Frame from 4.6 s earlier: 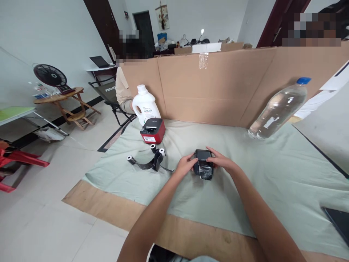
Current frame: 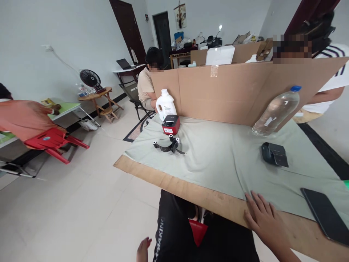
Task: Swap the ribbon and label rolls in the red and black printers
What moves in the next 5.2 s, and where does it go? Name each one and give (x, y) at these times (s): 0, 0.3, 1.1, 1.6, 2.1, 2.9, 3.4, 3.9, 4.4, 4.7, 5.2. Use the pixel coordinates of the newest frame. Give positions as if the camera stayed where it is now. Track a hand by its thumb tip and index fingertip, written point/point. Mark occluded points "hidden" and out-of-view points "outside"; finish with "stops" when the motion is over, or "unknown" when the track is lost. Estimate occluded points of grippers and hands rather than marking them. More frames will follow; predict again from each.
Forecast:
red printer with black lid: (171, 124) (171, 124) (172, 124) (199, 135) (218, 153) (217, 155) stops
right hand: (247, 211)/(245, 195) (239, 202)/(240, 191) unknown

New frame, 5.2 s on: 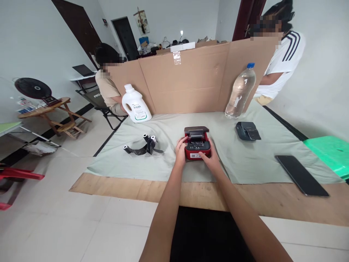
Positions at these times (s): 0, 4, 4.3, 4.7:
black ribbon roll with white core: (146, 138) (190, 126) (189, 122) (191, 123)
left hand: (186, 144)/(187, 137) (173, 140)/(175, 138) (169, 142)/(172, 139) (173, 141)/(175, 138)
right hand: (199, 152)/(207, 138) (187, 121)/(189, 124) (191, 116)/(194, 126) (193, 115)/(194, 123)

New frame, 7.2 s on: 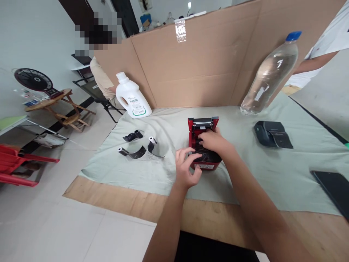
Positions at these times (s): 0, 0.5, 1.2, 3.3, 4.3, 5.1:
black portable printer: (270, 134) (270, 134) (270, 134) (270, 134) (242, 131) (196, 146)
red printer with black lid: (204, 151) (205, 149) (204, 149) (143, 119) stops
black ribbon roll with white core: (201, 143) (203, 146) (206, 159) hidden hidden hidden
left hand: (197, 165)/(202, 157) (199, 164)/(206, 164) (202, 170)/(206, 171) (135, 120)/(138, 117) (170, 151)/(173, 144) (185, 147)/(189, 142)
right hand: (202, 142)/(201, 145) (216, 119)/(212, 117) (215, 141)/(213, 131) (143, 127)/(147, 112) (233, 138)/(253, 125) (185, 158)/(196, 138)

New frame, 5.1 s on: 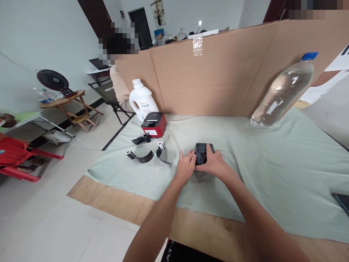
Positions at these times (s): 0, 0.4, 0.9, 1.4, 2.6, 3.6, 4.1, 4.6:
black portable printer: (203, 155) (205, 157) (205, 159) (205, 158) (208, 151) (213, 142) (214, 153) (209, 159)
black ribbon roll with white core: (131, 155) (131, 155) (131, 155) (131, 155) (131, 155) (131, 155) (127, 153) (202, 134)
black label roll with white core: hidden hidden hidden hidden (207, 151) (165, 135) stops
left hand: (195, 156)/(199, 150) (191, 160)/(198, 150) (189, 163)/(198, 152) (190, 159)/(198, 151) (196, 149)/(195, 139) (200, 152)/(196, 141) (195, 148)/(196, 139) (200, 153)/(193, 138)
right hand: (195, 167)/(207, 147) (203, 145)/(208, 135) (216, 142)/(212, 136) (216, 143)/(211, 137) (209, 153)/(208, 149) (162, 134)/(161, 132) (126, 158)/(124, 155) (200, 133)/(201, 133)

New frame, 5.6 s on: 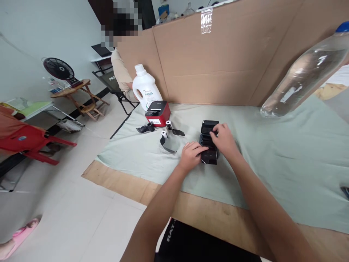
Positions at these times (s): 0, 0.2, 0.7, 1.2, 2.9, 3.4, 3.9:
black portable printer: (209, 142) (209, 141) (208, 149) (209, 149) (204, 148) (289, 136) (308, 149)
black ribbon roll with white core: (208, 146) (209, 148) (206, 164) (206, 163) hidden hidden hidden
left hand: (201, 150)/(208, 149) (201, 152)/(208, 152) (198, 157)/(206, 159) (199, 160)/(206, 158) (195, 141)/(197, 135) (205, 153)/(205, 142) (197, 147)/(200, 139)
right hand: (212, 133)/(211, 129) (214, 128)/(214, 123) (212, 142)/(211, 139) (210, 141)/(212, 135) (196, 149)/(209, 133) (277, 134)/(301, 124) (256, 134)/(272, 117)

